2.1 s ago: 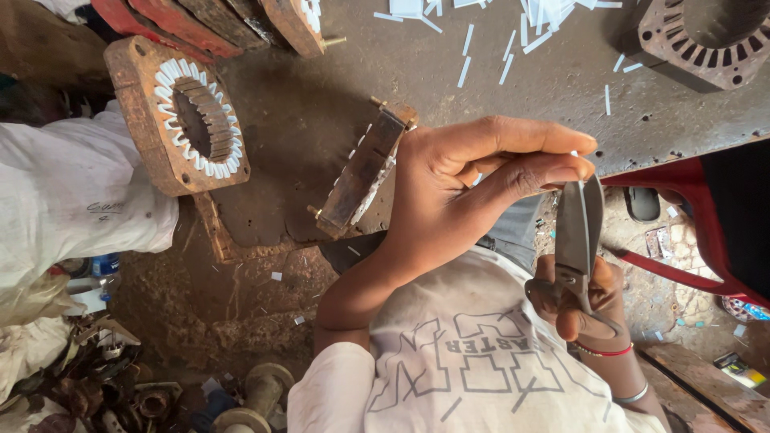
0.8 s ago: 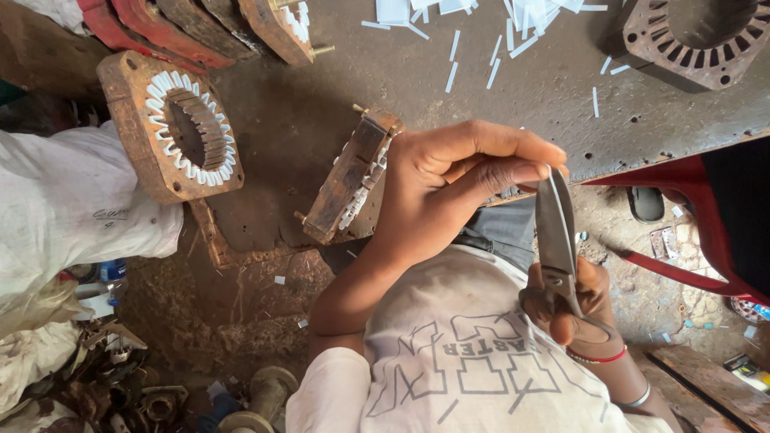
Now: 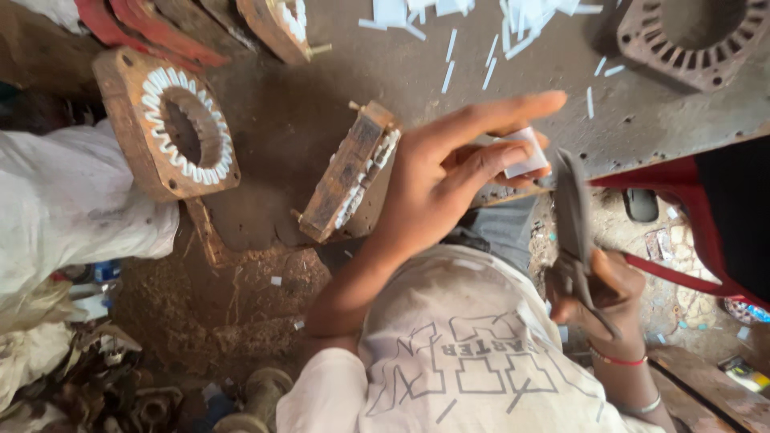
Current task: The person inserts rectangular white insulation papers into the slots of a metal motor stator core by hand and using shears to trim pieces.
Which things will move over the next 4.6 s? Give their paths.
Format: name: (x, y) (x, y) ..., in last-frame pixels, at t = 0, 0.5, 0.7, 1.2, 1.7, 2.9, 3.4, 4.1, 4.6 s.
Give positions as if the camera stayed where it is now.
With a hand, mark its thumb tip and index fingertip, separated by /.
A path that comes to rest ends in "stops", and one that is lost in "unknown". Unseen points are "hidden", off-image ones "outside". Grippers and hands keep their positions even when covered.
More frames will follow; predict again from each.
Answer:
large metal shears: (576, 249) (550, 248) (551, 253) (550, 253) (550, 256) (684, 29) hidden hidden hidden
white insulation paper piece: (525, 153) (531, 140) (527, 145) (531, 150) (533, 155) hidden (451, 234) (436, 244) (372, 191)
left hand: (521, 155)/(537, 133) (524, 142)/(539, 127) (522, 148)/(534, 129) (524, 158)/(530, 146) (526, 163)/(534, 154) (488, 195)/(489, 188) (437, 249)/(428, 223) (429, 283)/(418, 264) (288, 299)/(291, 261)
right hand: (554, 315)/(592, 256) (568, 332)/(581, 252) (562, 318)/(566, 254) (554, 332)/(575, 254) (538, 330)/(573, 258) (688, 75)/(685, 53) (460, 227)/(458, 218) (458, 250)/(453, 249) (388, 196)/(384, 191)

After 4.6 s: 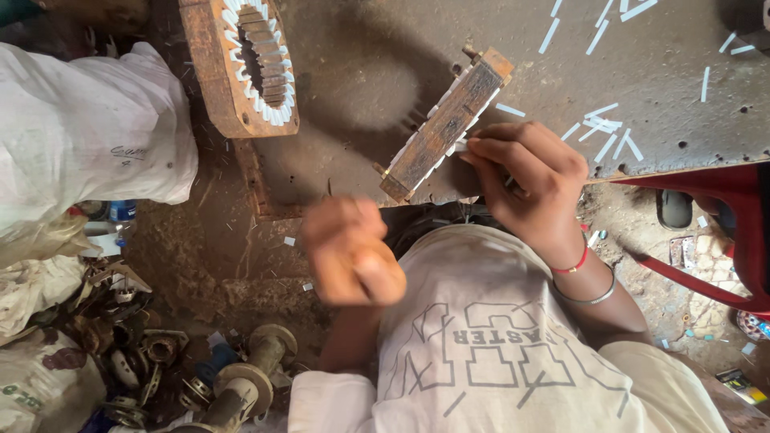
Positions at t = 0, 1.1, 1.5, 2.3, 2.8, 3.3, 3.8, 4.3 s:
white insulation paper piece: hidden hidden hidden hidden hidden hidden outside (610, 6)
left hand: (376, 246)/(378, 207) (360, 198)/(397, 96) (379, 207)/(392, 101) (383, 206)/(407, 112) (406, 260)/(388, 238) (668, 5)/outside (618, 53)/outside (590, 59)/outside
right hand: (475, 153)/(477, 147) (475, 129)/(495, 134) (478, 130)/(497, 139) (470, 150)/(479, 149) (738, 122)/(718, 138) unknown

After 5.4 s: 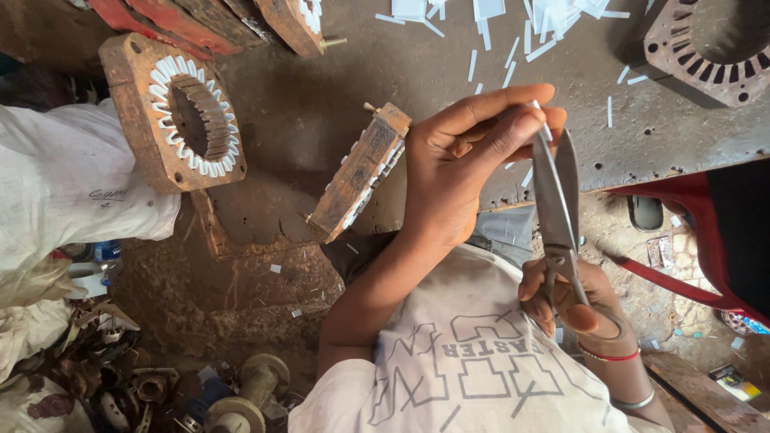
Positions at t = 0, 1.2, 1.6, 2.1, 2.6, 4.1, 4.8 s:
large metal shears: (559, 238) (565, 248) (564, 249) (563, 258) (561, 257) (557, 250) (554, 247)
white insulation paper piece: (540, 121) (557, 138) (561, 139) (569, 170) (562, 163) (556, 133) (545, 136)
left hand: (524, 124)/(536, 102) (543, 147)/(548, 127) (545, 145)/(553, 131) (549, 159)/(560, 153) (544, 157)/(556, 152) (547, 147)/(553, 130) (532, 143)/(544, 130)
right hand: (589, 314)/(529, 290) (572, 320)/(532, 295) (563, 323)/(535, 296) (567, 329)/(538, 301) (570, 326)/(530, 301) (559, 324)/(524, 295) (553, 323)/(533, 291)

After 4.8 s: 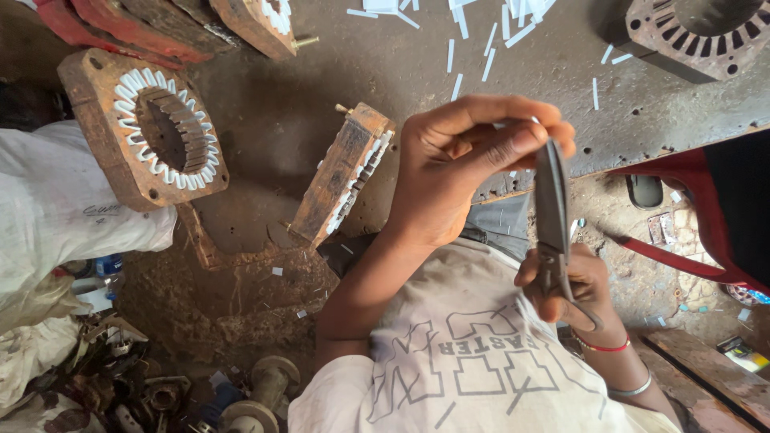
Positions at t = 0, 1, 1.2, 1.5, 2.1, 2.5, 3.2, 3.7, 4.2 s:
rusty stator core with bolts: (343, 174) (343, 174) (343, 174) (343, 174) (343, 174) (343, 174) (349, 191) (333, 188) (330, 188)
white insulation paper piece: (537, 126) (462, 259) (436, 261) (419, 281) (353, 237) (342, 219) hidden hidden hidden
left hand: (524, 135)/(535, 120) (456, 281)/(451, 278) (423, 288)/(413, 257) (408, 288)/(408, 282) (311, 307)/(298, 293) (290, 301)/(266, 213) (325, 258)/(287, 200) (324, 250)/(284, 193) (343, 234)/(291, 190)
right hand: (554, 316)/(534, 283) (482, 263)/(478, 251) (452, 260)/(450, 254) (446, 275)/(438, 272) (363, 251)/(366, 238) (353, 225)/(352, 225) (365, 207)/(367, 207) (359, 199)/(374, 198) (355, 202)/(379, 211)

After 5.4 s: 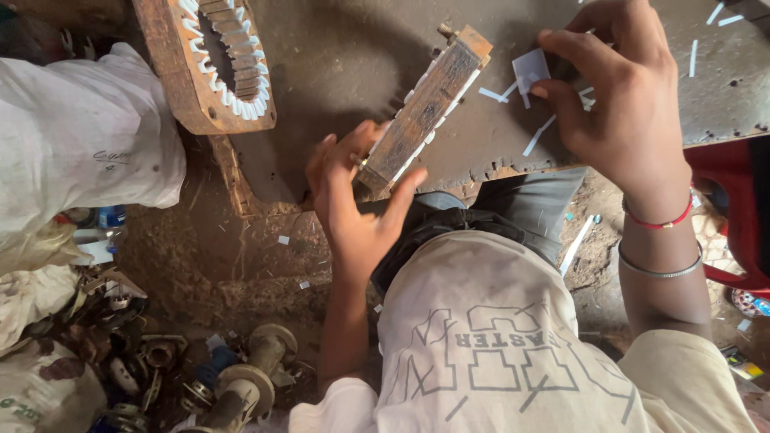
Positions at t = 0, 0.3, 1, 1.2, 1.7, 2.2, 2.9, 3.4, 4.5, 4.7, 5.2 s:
rusty stator core with bolts: (425, 111) (427, 118) (427, 118) (427, 118) (427, 118) (428, 105) (423, 91) (424, 86) (422, 80) (422, 69) (463, 130)
white insulation paper piece: (531, 71) (499, 148) (470, 221) (476, 234) (444, 142) hidden hidden hidden hidden hidden hidden
left hand: (415, 172)/(366, 138) (401, 225)/(390, 205) (456, 224)/(457, 209) (476, 246)/(465, 228) (373, 237)/(368, 202) (389, 196)/(376, 94) (401, 188)/(390, 92) (405, 184)/(387, 92) (417, 172)/(384, 83) (410, 166)/(376, 107) (454, 200)/(453, 189)
right hand: (547, 91)/(554, 51) (525, 147)/(534, 151) (487, 217)/(481, 209) (495, 225)/(488, 219) (459, 150)/(463, 140) (459, 142)/(457, 139) (456, 136)/(455, 128) (459, 123)/(469, 120) (437, 139)/(446, 114) (467, 107)/(493, 88) (499, 108)/(532, 73)

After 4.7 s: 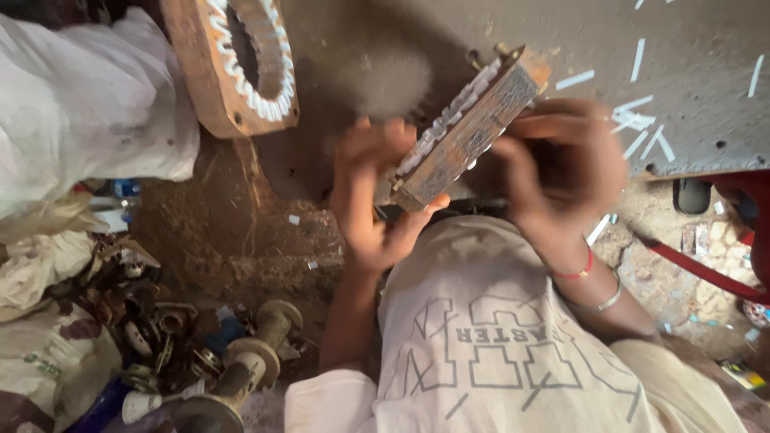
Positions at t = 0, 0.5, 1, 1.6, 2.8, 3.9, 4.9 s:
rusty stator core with bolts: (469, 129) (504, 183) (463, 136) (464, 143) (454, 143) stops
left hand: (439, 207)/(407, 141) (478, 236)/(480, 230) (432, 196)/(417, 119) (434, 203)/(420, 122) (440, 204)/(418, 113) (439, 202)/(427, 131) (447, 202)/(407, 127)
right hand: (502, 143)/(533, 129) (537, 148)/(578, 119) (496, 149)/(533, 138) (494, 157)/(503, 158) (471, 159)/(485, 147) (468, 168)/(479, 156) (764, 7)/outside

